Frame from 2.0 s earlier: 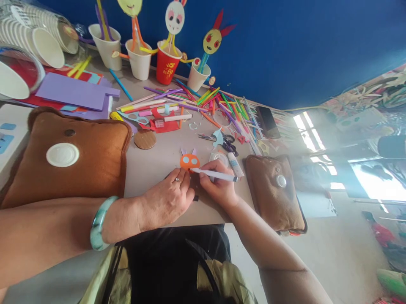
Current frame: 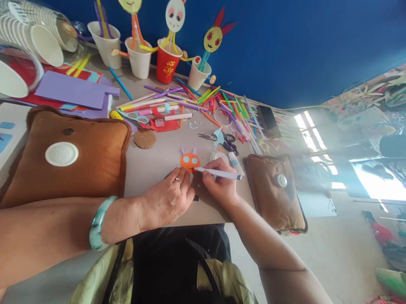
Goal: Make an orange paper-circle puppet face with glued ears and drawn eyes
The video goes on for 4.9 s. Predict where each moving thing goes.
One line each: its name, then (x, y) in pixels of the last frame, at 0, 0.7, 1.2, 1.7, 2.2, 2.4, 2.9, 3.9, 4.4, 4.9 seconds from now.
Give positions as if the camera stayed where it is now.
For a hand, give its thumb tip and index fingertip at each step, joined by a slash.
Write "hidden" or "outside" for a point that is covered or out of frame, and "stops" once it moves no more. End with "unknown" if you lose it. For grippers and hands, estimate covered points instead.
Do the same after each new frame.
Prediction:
right hand: (206, 171)/(208, 172) (207, 170)/(209, 172) (204, 171)/(206, 173) (208, 169)/(211, 171) (213, 165)/(214, 163) (211, 167)/(213, 164) (213, 164)/(213, 164) (202, 166)/(203, 167) stops

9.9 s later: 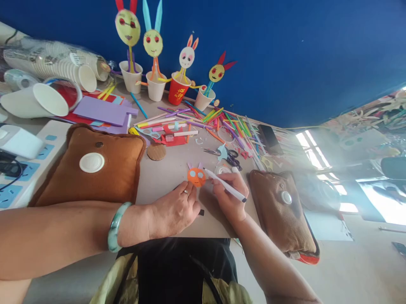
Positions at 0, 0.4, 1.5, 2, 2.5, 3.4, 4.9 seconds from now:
white marker pen with black tip: (225, 185) (221, 185) (221, 187) (221, 186) (220, 186) (220, 186) (214, 189)
right hand: (214, 179)/(215, 179) (213, 179)/(214, 179) (211, 182)/(212, 182) (211, 182)/(212, 181) (211, 182)/(212, 182) (211, 181)/(211, 180) (204, 184)/(204, 184)

